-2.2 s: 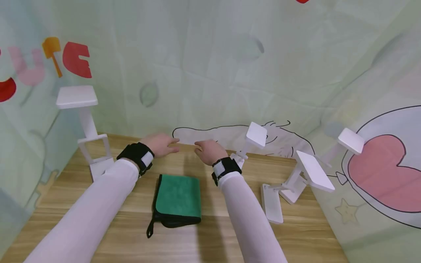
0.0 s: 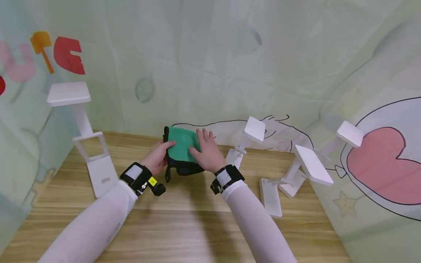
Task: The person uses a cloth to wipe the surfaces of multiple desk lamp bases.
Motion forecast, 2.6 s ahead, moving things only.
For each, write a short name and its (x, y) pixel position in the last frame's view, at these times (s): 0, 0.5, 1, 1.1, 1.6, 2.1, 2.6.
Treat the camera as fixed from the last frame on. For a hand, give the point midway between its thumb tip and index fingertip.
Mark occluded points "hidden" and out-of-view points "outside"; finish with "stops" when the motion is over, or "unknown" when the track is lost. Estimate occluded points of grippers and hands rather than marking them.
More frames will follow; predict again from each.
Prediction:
green cloth with black trim: (184, 148) (178, 141) (177, 141) (177, 141) (174, 144) (176, 146) (183, 141)
left hand: (180, 141) (178, 135) (178, 135) (178, 135) (176, 138) (164, 144) (111, 163)
right hand: (199, 137) (187, 151) (188, 147) (189, 146) (188, 147) (190, 148) (196, 143)

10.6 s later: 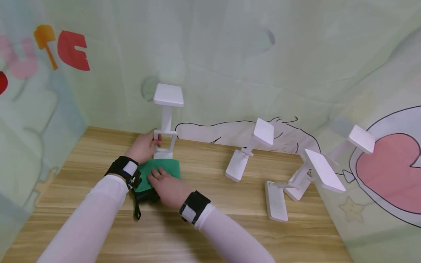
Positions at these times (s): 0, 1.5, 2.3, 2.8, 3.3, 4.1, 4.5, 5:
green cloth with black trim: (157, 178) (157, 182) (160, 165) (170, 172) (159, 182) (158, 165) (165, 165) (167, 181)
right hand: (159, 181) (160, 188) (161, 171) (171, 178) (161, 191) (158, 170) (169, 169) (170, 186)

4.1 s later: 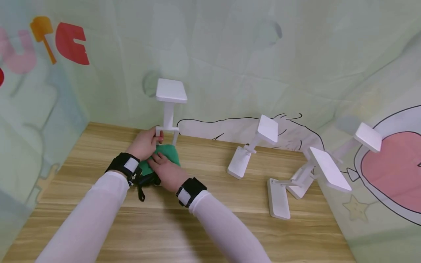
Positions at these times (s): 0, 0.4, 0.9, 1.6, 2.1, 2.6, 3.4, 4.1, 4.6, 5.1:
green cloth with black trim: (159, 162) (166, 162) (168, 178) (160, 163) (167, 163) (169, 180) (161, 162) (171, 174) (160, 179) (164, 162)
right hand: (159, 168) (170, 166) (171, 183) (161, 169) (171, 167) (172, 184) (160, 169) (175, 180) (162, 184) (167, 165)

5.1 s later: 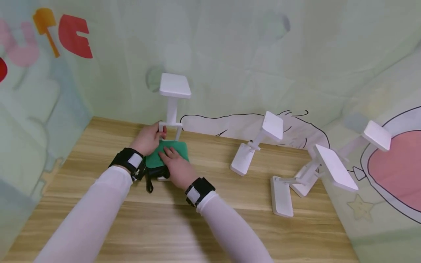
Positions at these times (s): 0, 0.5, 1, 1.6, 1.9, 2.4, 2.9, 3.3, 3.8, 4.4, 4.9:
green cloth with black trim: (166, 158) (177, 166) (161, 177) (169, 158) (175, 165) (163, 173) (164, 157) (174, 161) (168, 177) (164, 158) (174, 172)
right hand: (170, 161) (180, 173) (164, 183) (172, 161) (179, 170) (167, 179) (164, 161) (178, 166) (170, 182) (167, 163) (178, 176)

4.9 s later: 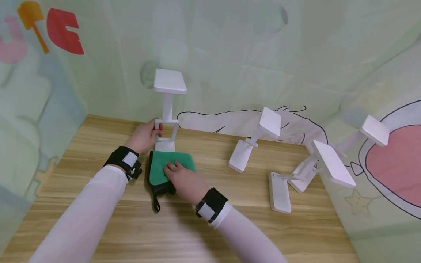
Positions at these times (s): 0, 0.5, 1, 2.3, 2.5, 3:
green cloth with black trim: (171, 170) (157, 169) (163, 156) (169, 176) (170, 170) hidden
right hand: (175, 175) (162, 173) (167, 159) (176, 179) (178, 174) unknown

